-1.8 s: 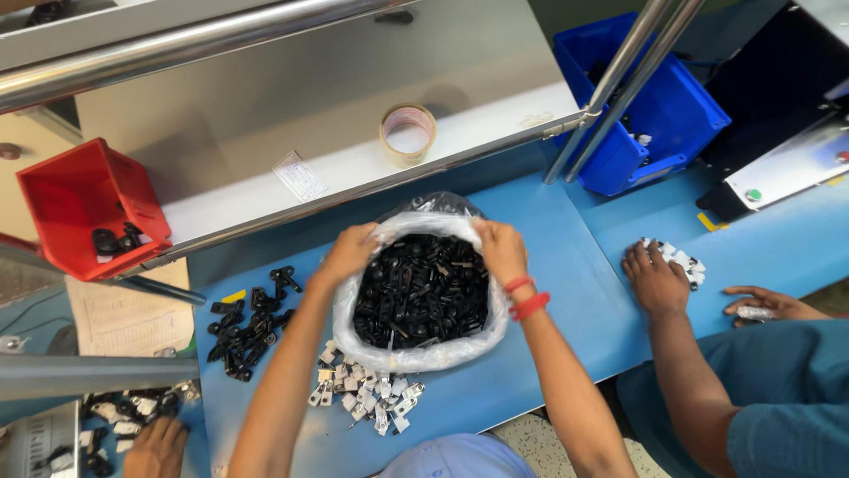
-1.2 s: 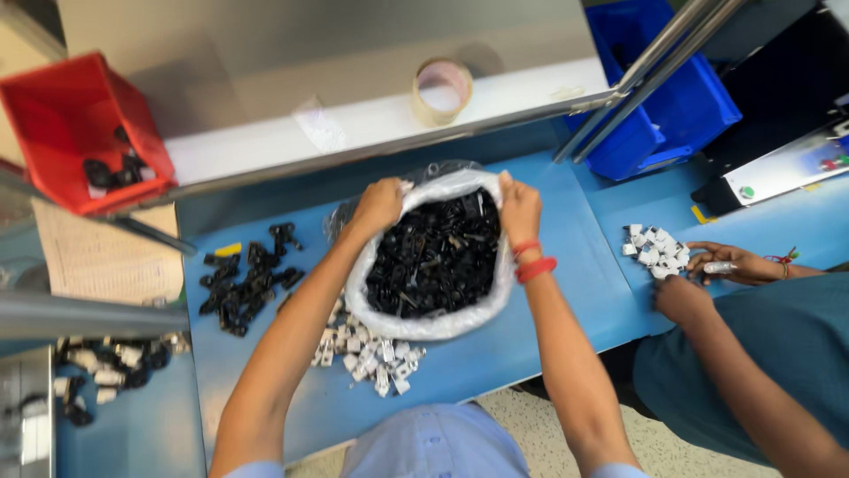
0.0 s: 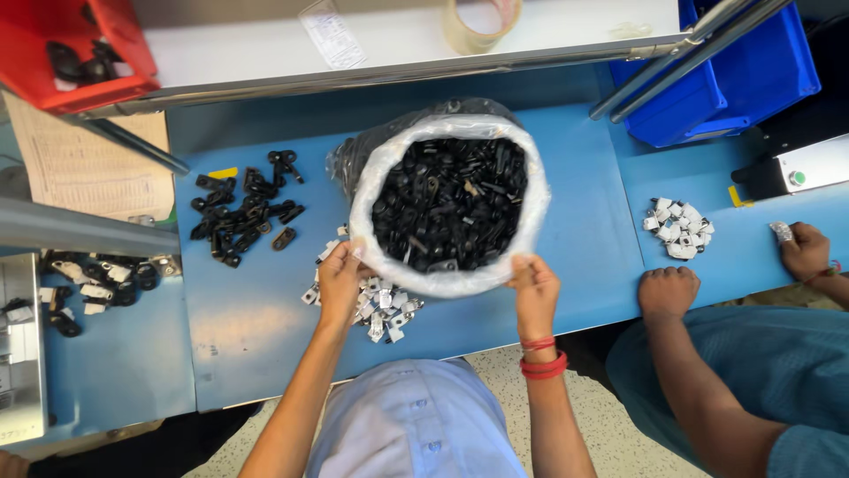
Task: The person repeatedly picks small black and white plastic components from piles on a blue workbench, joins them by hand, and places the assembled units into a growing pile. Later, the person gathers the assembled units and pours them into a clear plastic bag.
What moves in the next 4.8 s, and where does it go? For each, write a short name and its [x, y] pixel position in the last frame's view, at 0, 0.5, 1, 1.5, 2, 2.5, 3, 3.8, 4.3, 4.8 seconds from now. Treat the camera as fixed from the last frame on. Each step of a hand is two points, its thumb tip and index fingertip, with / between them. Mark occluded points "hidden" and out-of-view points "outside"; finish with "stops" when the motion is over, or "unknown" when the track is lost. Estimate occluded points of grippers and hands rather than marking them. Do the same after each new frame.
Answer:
clear plastic bag of black parts: [447, 199] [438, 203] [458, 218] [434, 181] [318, 98] [230, 99] [218, 73] [209, 68] [202, 82] [204, 81]
left hand: [360, 250]/[366, 245] [343, 220]/[360, 228] [371, 211]/[367, 204] [336, 136]/[353, 155] [233, 74]/[245, 78] [135, 106]/[148, 108] [102, 39]/[118, 42] [111, 12]/[128, 15] [102, 19]/[119, 20] [105, 24]/[124, 26]
right hand: [517, 257]/[513, 257] [536, 243]/[521, 249] [524, 223]/[529, 225] [513, 223]/[493, 216] [404, 113]/[392, 107] [341, 39]/[332, 41] [344, 7]/[334, 8] outside outside outside

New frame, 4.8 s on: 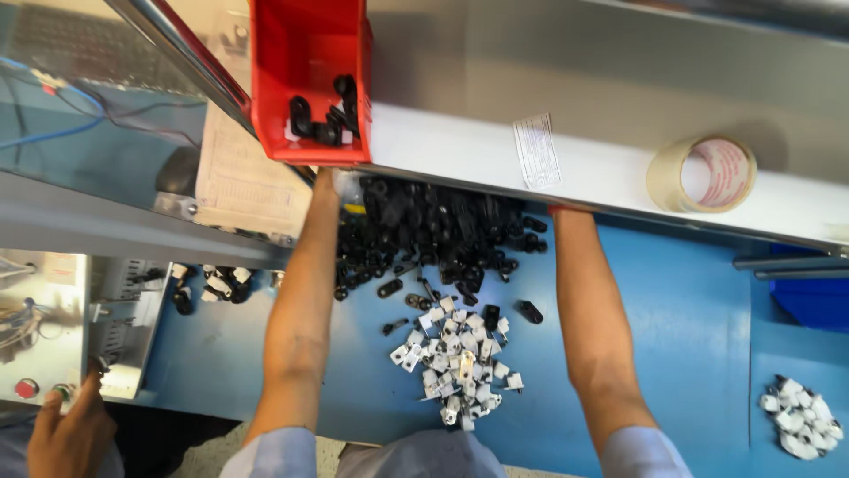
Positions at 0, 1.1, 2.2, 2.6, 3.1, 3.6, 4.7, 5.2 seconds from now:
clear plastic bag of black parts: [424, 199] [428, 218] [467, 296] [467, 296] [467, 296] hidden hidden hidden
black oblong plastic piece: hidden hidden [336, 312] [336, 312] [309, 321] outside outside outside
small white plastic component: hidden hidden hidden hidden [431, 477] outside outside outside
left hand: [341, 86]/[351, 84] [332, 195]/[323, 172] [355, 319]/[348, 293] [318, 332]/[315, 308] [308, 309]/[301, 297] outside/[310, 467] outside outside
right hand: [573, 116]/[558, 105] [550, 188]/[531, 187] [513, 325]/[515, 318] [533, 419]/[540, 403] outside/[436, 468] outside outside outside

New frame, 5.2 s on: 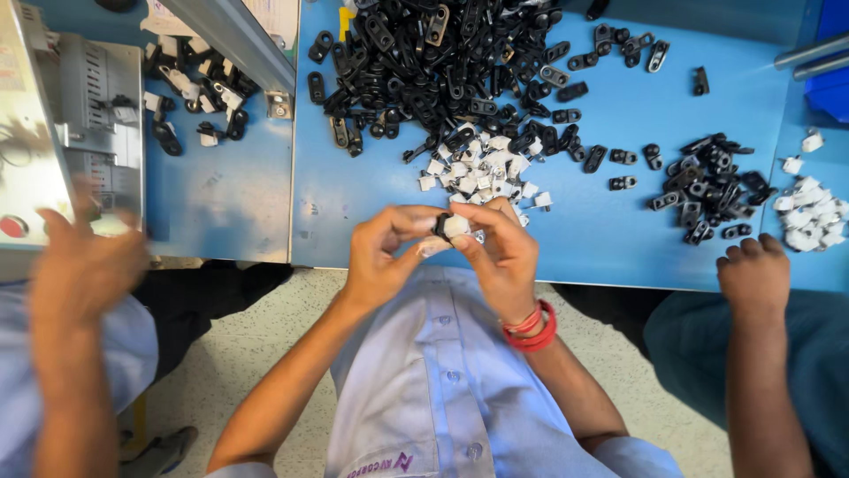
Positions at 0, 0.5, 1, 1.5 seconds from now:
black oblong plastic piece: [442, 226] [450, 230] [431, 231] [411, 245]
small white plastic component: [456, 227] [459, 239] [450, 243] [422, 270]
left hand: [436, 242]/[428, 226] [422, 236]/[433, 232] [414, 231]/[424, 228] [412, 241]/[415, 241]
right hand: [450, 242]/[456, 208] [440, 252]/[476, 234] [440, 241]/[459, 231] [416, 283]/[426, 250]

